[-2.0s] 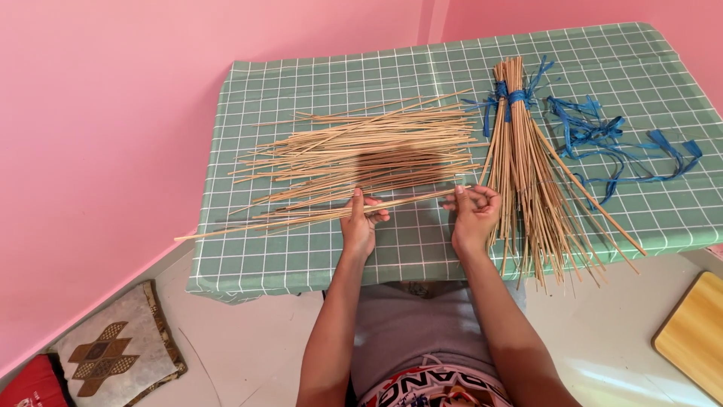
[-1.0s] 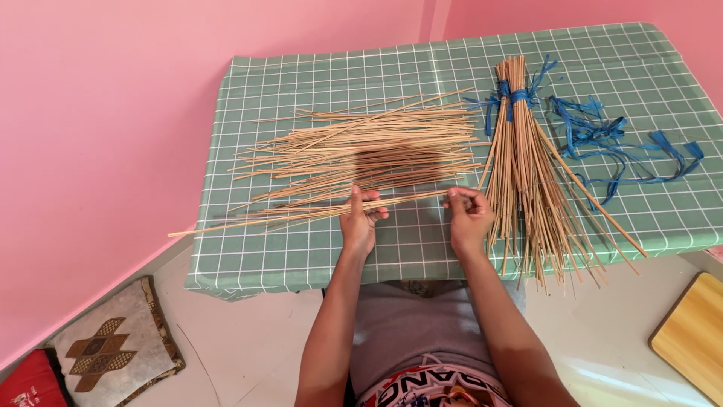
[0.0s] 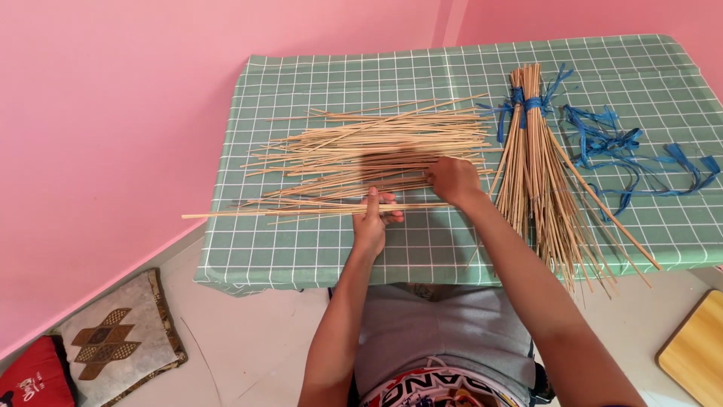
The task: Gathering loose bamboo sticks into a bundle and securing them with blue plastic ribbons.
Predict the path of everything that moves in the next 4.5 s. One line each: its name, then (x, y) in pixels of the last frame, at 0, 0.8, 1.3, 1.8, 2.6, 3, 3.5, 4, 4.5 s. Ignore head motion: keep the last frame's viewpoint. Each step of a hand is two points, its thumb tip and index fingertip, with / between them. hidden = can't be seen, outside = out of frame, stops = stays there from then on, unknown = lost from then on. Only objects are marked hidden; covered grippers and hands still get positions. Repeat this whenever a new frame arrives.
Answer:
right hand: (433, 181)/(436, 181) (426, 188)/(424, 193) (432, 186)/(444, 167) (477, 203)/(516, 174) (468, 211)/(509, 180) (469, 212)/(514, 183) (467, 210)/(504, 179) (465, 207)/(505, 179) (465, 204)/(500, 178)

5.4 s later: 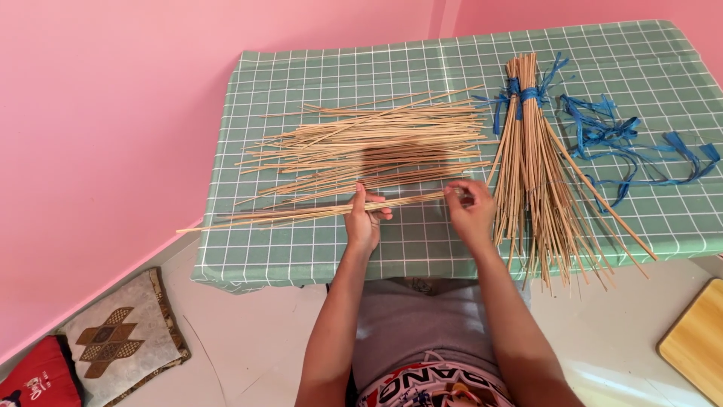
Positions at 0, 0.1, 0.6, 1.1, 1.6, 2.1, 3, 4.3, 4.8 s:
left hand: (354, 184)/(381, 201) (355, 184)/(380, 201) (357, 183)/(382, 197) (358, 182)/(385, 196) (359, 182)/(382, 180) (355, 186)/(377, 188) (354, 186)/(378, 194) (361, 185)/(382, 200) (362, 186)/(382, 183)
right hand: (445, 188)/(450, 184) (442, 182)/(446, 175) (440, 176)/(441, 171) (441, 172)/(437, 171) (452, 148)/(452, 149) (452, 185)/(473, 159) (464, 204)/(485, 170) (438, 171)/(439, 168) (448, 149)/(441, 150)

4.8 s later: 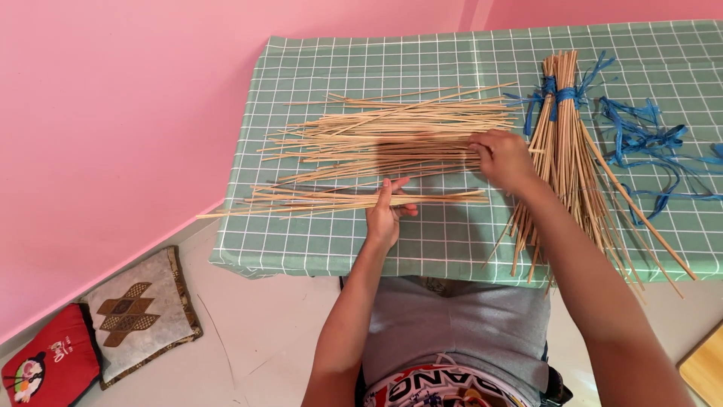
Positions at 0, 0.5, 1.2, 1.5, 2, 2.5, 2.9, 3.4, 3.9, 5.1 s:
left hand: (383, 179)/(404, 178) (381, 179)/(401, 180) (376, 180)/(398, 187) (376, 180)/(398, 186) (379, 179)/(399, 186) (380, 179)/(400, 187) (378, 180)/(399, 193) (377, 179)/(400, 195) (380, 180)/(404, 195) (383, 181)/(399, 181)
right hand: (475, 146)/(467, 147) (446, 185)/(445, 184) (504, 207)/(542, 172) (494, 209)/(529, 174) (491, 214)/(539, 179) (482, 185)/(486, 178) (475, 191)/(485, 182) (472, 197)/(476, 192) (471, 172)/(477, 166) (452, 189)/(445, 191)

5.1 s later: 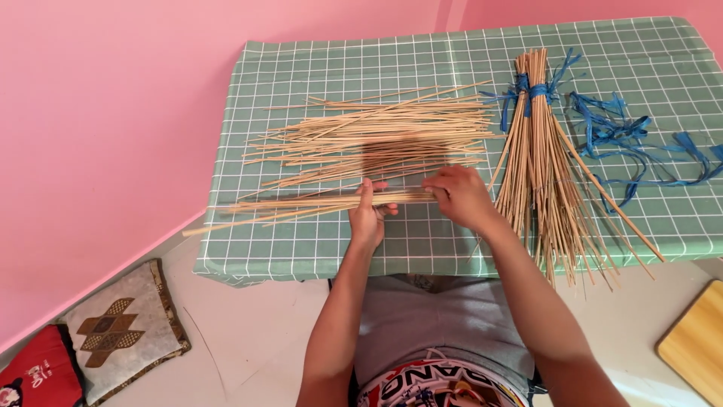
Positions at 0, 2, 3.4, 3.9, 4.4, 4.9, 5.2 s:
left hand: (364, 182)/(379, 181) (360, 193)/(375, 200) (360, 193)/(374, 198) (361, 192)/(377, 200) (363, 190)/(379, 196) (364, 188)/(374, 177) (364, 189)/(380, 185)

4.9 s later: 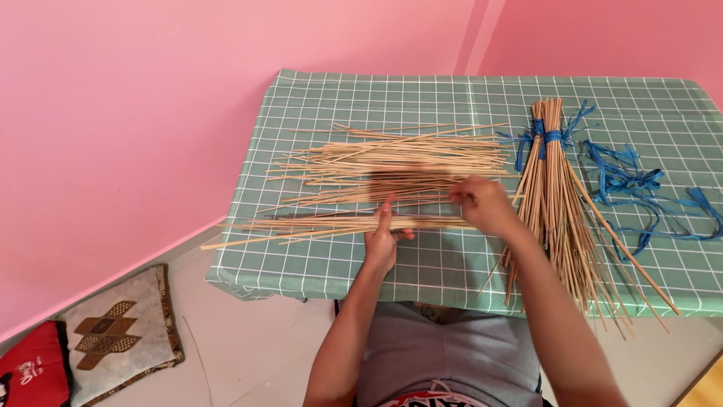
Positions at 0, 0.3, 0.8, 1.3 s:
right hand: (460, 196)/(452, 198) (449, 212)/(448, 209) (513, 230)/(552, 200) (509, 231)/(545, 203)

